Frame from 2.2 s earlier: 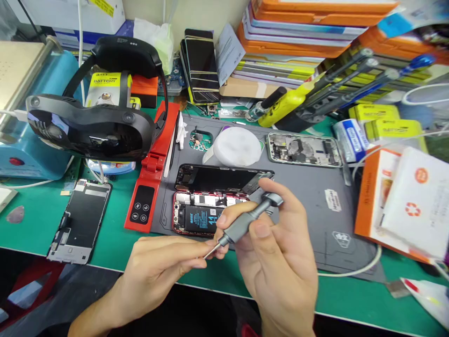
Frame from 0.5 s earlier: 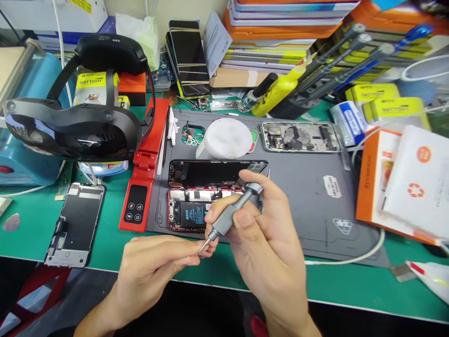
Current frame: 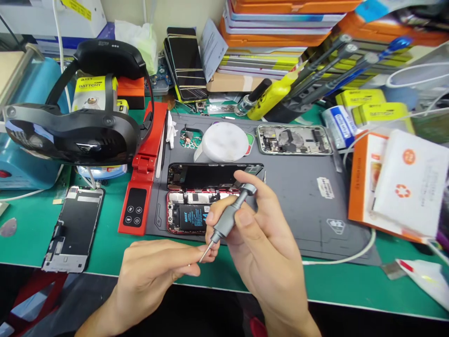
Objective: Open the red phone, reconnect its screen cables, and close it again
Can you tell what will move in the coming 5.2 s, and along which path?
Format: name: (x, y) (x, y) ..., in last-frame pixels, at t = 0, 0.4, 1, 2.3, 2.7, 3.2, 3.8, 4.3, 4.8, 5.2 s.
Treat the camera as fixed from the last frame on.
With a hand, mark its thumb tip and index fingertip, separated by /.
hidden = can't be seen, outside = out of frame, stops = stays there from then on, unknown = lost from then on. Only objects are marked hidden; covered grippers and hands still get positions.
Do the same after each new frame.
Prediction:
grey precision screwdriver: (229, 218) (279, 194) (248, 177) hidden (236, 178) (234, 177) (262, 233) (234, 228) stops
left hand: (191, 271)/(212, 254) (186, 223)/(204, 212) (181, 215)/(201, 197) (184, 215)/(201, 198) (183, 212)/(202, 199) (187, 211)/(202, 199) (188, 257)/(207, 239) (191, 259)/(210, 248) (190, 259)/(208, 250) (189, 259)/(208, 251)
right hand: (241, 204)/(236, 177) (260, 199)/(324, 171) (229, 186)/(250, 161) unknown

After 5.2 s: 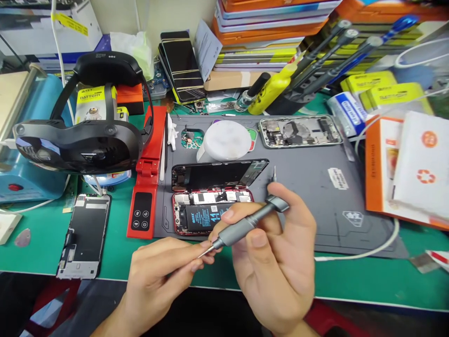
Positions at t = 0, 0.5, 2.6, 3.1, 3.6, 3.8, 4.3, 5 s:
grey precision screwdriver: (244, 227) (248, 231) (219, 182) (204, 178) (202, 178) (205, 173) (266, 211) (238, 223)
right hand: (249, 230)/(272, 189) (253, 235)/(281, 195) (214, 194)/(221, 159) (214, 186)/(206, 152) (210, 183)/(194, 155) (202, 184)/(195, 152) (273, 209)/(307, 168) (252, 220)/(258, 187)

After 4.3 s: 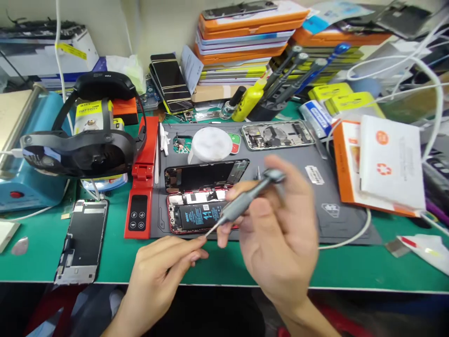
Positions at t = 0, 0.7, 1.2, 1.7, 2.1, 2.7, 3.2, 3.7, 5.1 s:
grey precision screwdriver: (243, 201) (224, 216) (226, 215) (225, 217) (225, 216) (225, 217) (222, 217) (222, 218) (221, 189)
left hand: (195, 256)/(210, 243) (198, 257)/(213, 246) (198, 258)/(214, 248) (200, 260)/(214, 252) (200, 263)/(216, 251) (201, 266)/(216, 255) stops
right hand: (249, 200)/(268, 162) (236, 212)/(238, 182) (237, 209)/(239, 182) (237, 211)/(235, 183) (236, 210)/(235, 183) (235, 208)/(232, 182) (233, 208)/(230, 182) (233, 208)/(229, 183) (205, 199)/(207, 180)

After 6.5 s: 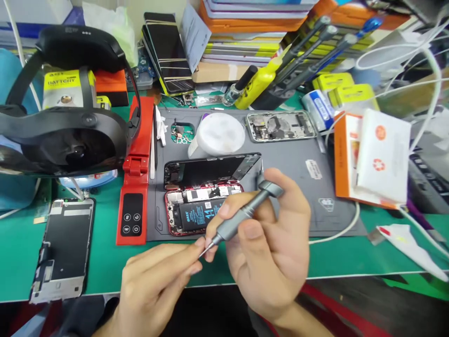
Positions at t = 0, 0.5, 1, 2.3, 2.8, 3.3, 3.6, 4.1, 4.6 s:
grey precision screwdriver: (239, 219) (232, 212) (227, 212) hidden hidden (209, 191) (211, 189) (279, 213) (245, 224)
right hand: (245, 219)/(271, 175) (239, 209)/(252, 171) (233, 206)/(242, 169) unknown

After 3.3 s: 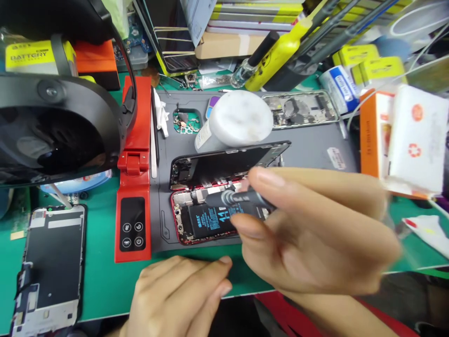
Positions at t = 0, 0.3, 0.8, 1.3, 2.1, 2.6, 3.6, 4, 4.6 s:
grey precision screwdriver: (239, 198) (245, 196) (354, 229) (292, 242) (275, 231) (272, 227) (269, 227) (261, 225) (259, 223)
left hand: (218, 282)/(231, 268) (218, 280)/(232, 268) (224, 280)/(238, 267) (223, 282)/(240, 274) (215, 276)/(242, 266) (214, 277)/(241, 270) (217, 282)/(235, 273) (222, 286)/(241, 279) (226, 292)/(247, 279)
right hand: (240, 199)/(250, 170) (242, 191)/(240, 174) unknown

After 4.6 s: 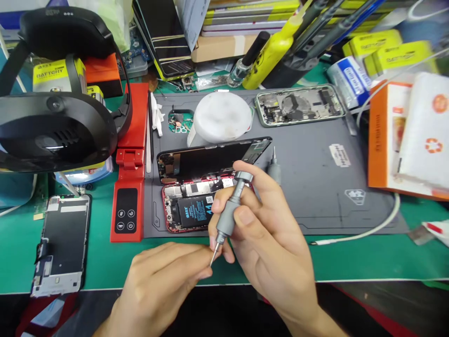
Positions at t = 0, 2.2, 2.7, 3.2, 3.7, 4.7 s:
grey precision screwdriver: (230, 212) (228, 177) (230, 183) (224, 180) (251, 236) (234, 228)
left hand: (202, 271)/(220, 261) (201, 267)/(215, 255) (201, 265)/(216, 257) (203, 266)/(217, 258) (197, 264)/(214, 249) (193, 264)/(219, 253)
right hand: (237, 201)/(234, 167) (230, 183)/(255, 146) (225, 186)/(246, 163) (209, 190)/(250, 150) (240, 240)/(296, 190) (228, 235)/(261, 185)

